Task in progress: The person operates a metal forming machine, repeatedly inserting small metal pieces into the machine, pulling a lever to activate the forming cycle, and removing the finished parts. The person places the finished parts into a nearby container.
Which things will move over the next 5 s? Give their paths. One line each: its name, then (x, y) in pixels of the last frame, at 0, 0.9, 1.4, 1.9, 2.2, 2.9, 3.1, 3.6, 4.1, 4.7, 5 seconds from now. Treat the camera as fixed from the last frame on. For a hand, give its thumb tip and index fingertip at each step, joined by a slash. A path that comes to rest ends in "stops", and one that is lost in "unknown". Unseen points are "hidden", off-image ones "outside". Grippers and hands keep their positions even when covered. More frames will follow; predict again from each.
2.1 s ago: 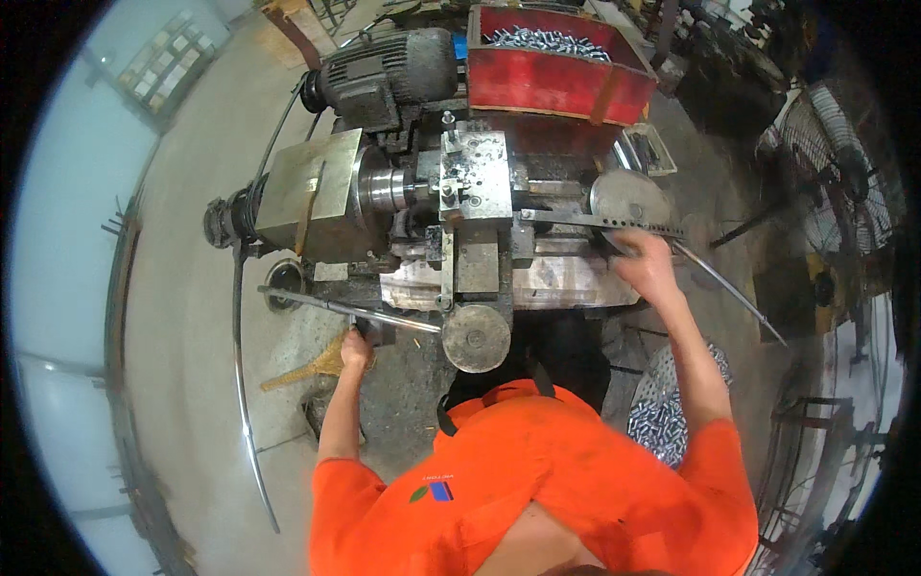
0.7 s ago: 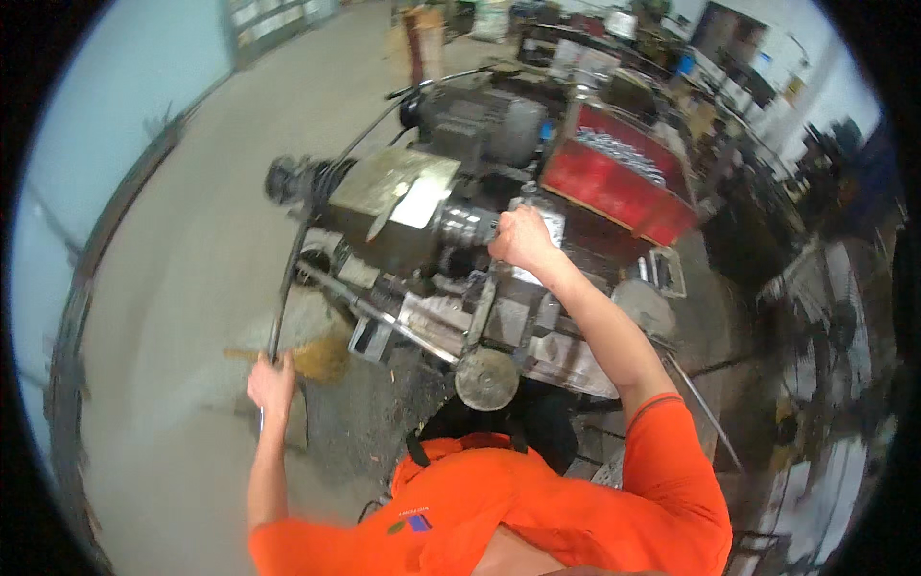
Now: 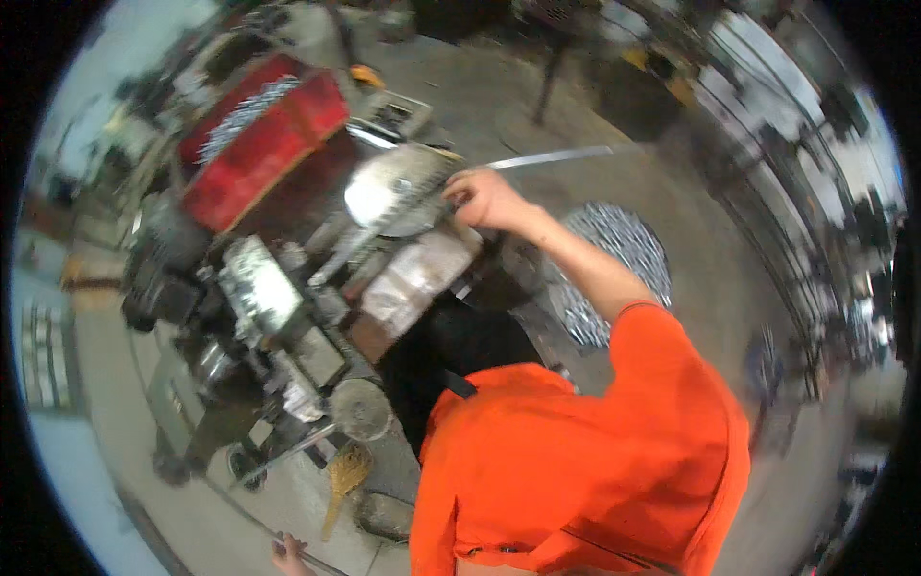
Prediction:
long curved clamping lever: (256, 524) hidden hidden hidden hidden (272, 558) (272, 558) (272, 558) (245, 543) (254, 546) (254, 546)
small metal piece: hidden (576, 250) (522, 266) (468, 307) (448, 293) (340, 400) (310, 403) (237, 326) stops
left hand: (289, 534)/(280, 530) (251, 487)/(253, 486) (263, 363)/(264, 356) (433, 296)/(460, 290) (441, 285)/(447, 284) (339, 382)/(346, 384) (307, 404)/(314, 401) (311, 555)/(304, 555) (320, 573)/(317, 574) (283, 506)/(276, 508) (324, 457)/(310, 451)
right hand: (465, 212)/(451, 192) (574, 260)/(576, 259) (521, 285)/(515, 274) (465, 349)/(457, 342) (456, 334)/(465, 327) (374, 396)/(359, 400) (342, 398)/(331, 400) (253, 331)/(251, 324) (256, 332)/(255, 319) (292, 301)/(270, 294) (473, 204)/(457, 188)

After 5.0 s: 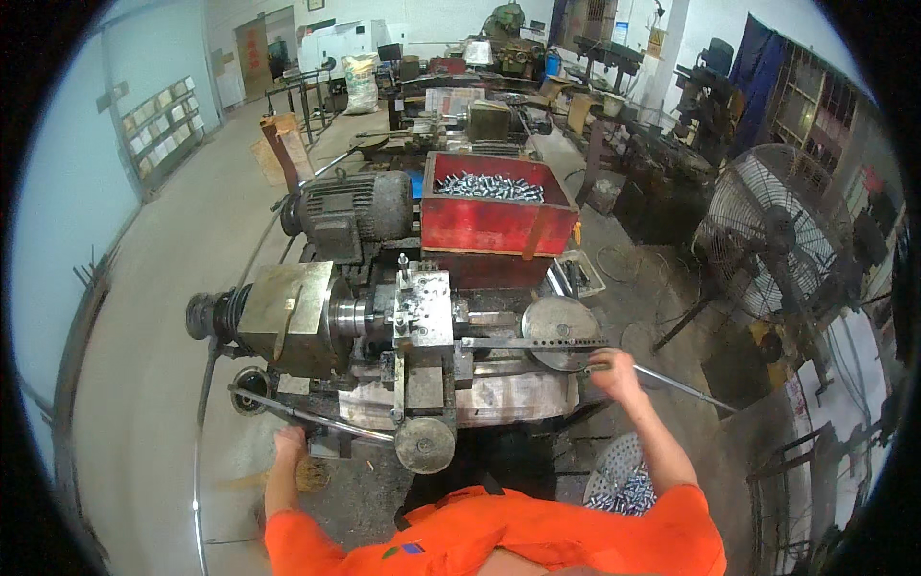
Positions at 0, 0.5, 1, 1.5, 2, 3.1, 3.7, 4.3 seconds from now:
long curved clamping lever: (200, 432) (200, 432) (200, 432) (200, 432) (200, 432) (200, 432) (207, 443) (229, 429)
long feed lever with disc: (684, 389) (663, 388) (600, 441) (593, 440) (664, 378) stops
small metal piece: (371, 318) (371, 318) (371, 318) (371, 318) (371, 318) (371, 318) (359, 318) (418, 258)
left hand: (307, 452)/(300, 438) (260, 403)/(264, 410) (273, 401)/(272, 401) (274, 397)/(277, 400) (278, 397)/(281, 402) (313, 452)/(302, 449) (200, 461)/(209, 478) (243, 475)/(235, 481)
right hand: (593, 375)/(590, 356) (670, 406)/(677, 395) (603, 483)/(605, 479) (595, 491)/(599, 482) (666, 391)/(683, 368) (515, 358)/(509, 337) (370, 338)/(369, 326) (419, 278)/(423, 263)

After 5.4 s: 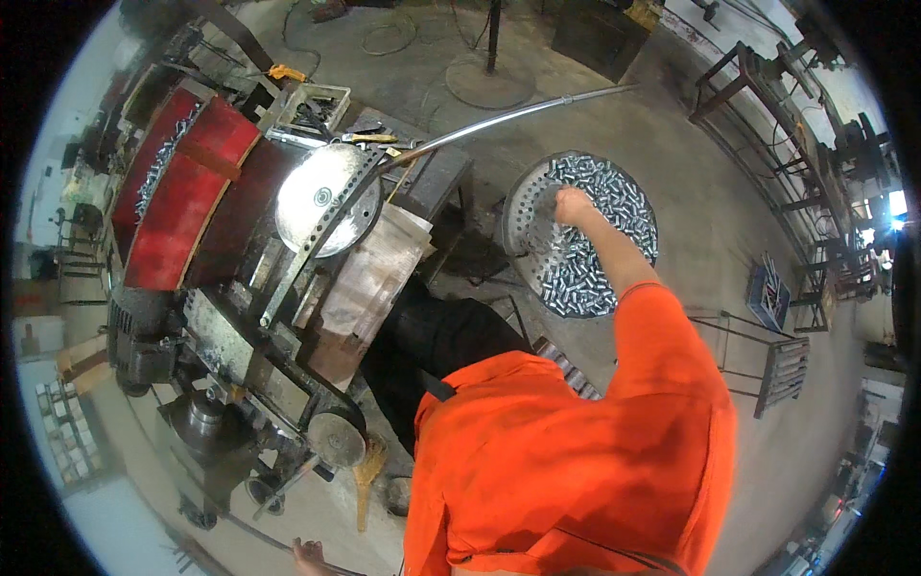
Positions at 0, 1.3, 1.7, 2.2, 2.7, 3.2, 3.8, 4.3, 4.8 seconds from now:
long curved clamping lever: (262, 536) (278, 557) (278, 557) (311, 557) (307, 543) (282, 569) (291, 566) stops
long feed lever with disc: (511, 114) (511, 114) (511, 114) (511, 114) (511, 114) (511, 114) (497, 121) (519, 194) (483, 252)
sliding steel tool block: (220, 334) (220, 334) (220, 334) (220, 334) (220, 334) (220, 334) (220, 334) (215, 350) (200, 367)
small metal piece: (557, 206) (301, 431) (303, 421) (220, 360) (220, 362) (220, 369) stops
left hand: (295, 537)/(299, 534) (299, 446)/(301, 436) (292, 453)/(297, 448) (340, 561)/(330, 562) (360, 558)/(358, 561) (312, 575)/outside (325, 471)/(317, 470) (269, 486)/(272, 485) (273, 483)/(271, 481)
right hand: (559, 211)/(561, 203) (336, 461)/(329, 453) (325, 445)/(308, 439) (228, 377)/(224, 371) (227, 386)/(225, 376) (234, 388)/(226, 380) (455, 139)/(436, 116) (568, 221)/(571, 207) (542, 291)/(536, 279)

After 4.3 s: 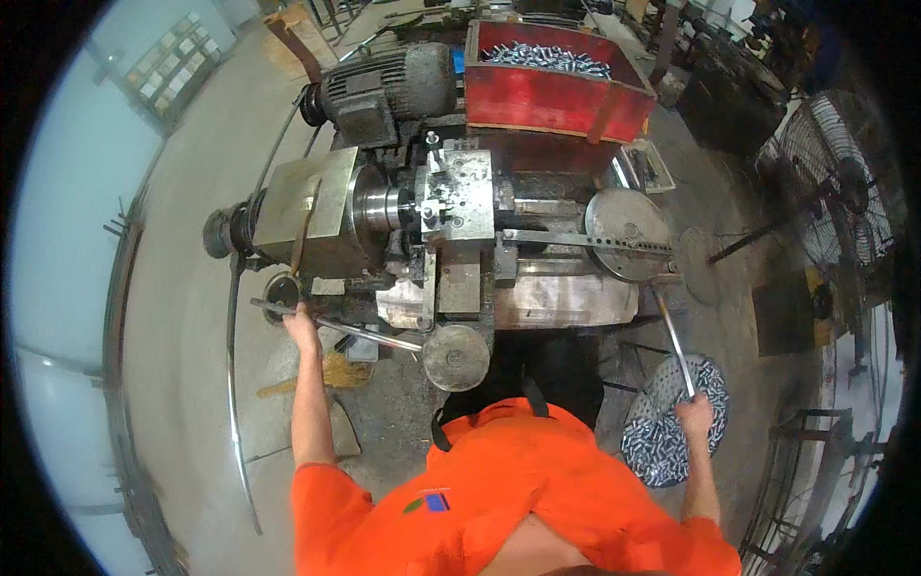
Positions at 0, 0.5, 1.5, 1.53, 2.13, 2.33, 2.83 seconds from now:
long feed lever with disc: (681, 360) (650, 368) (731, 305) stops
left hand: (299, 298)/(299, 299) (302, 300)/(300, 297) (359, 341)/(342, 344) (360, 340)/(342, 345) (354, 351)/(345, 344) (274, 331)/(266, 326) (259, 383)/(250, 395)
right hand: (682, 405)/(691, 400) (639, 425)/(641, 415) (638, 368)/(648, 344) (632, 372)/(639, 349) (574, 265)/(569, 236) (439, 225)/(426, 209) (403, 230)/(404, 217)

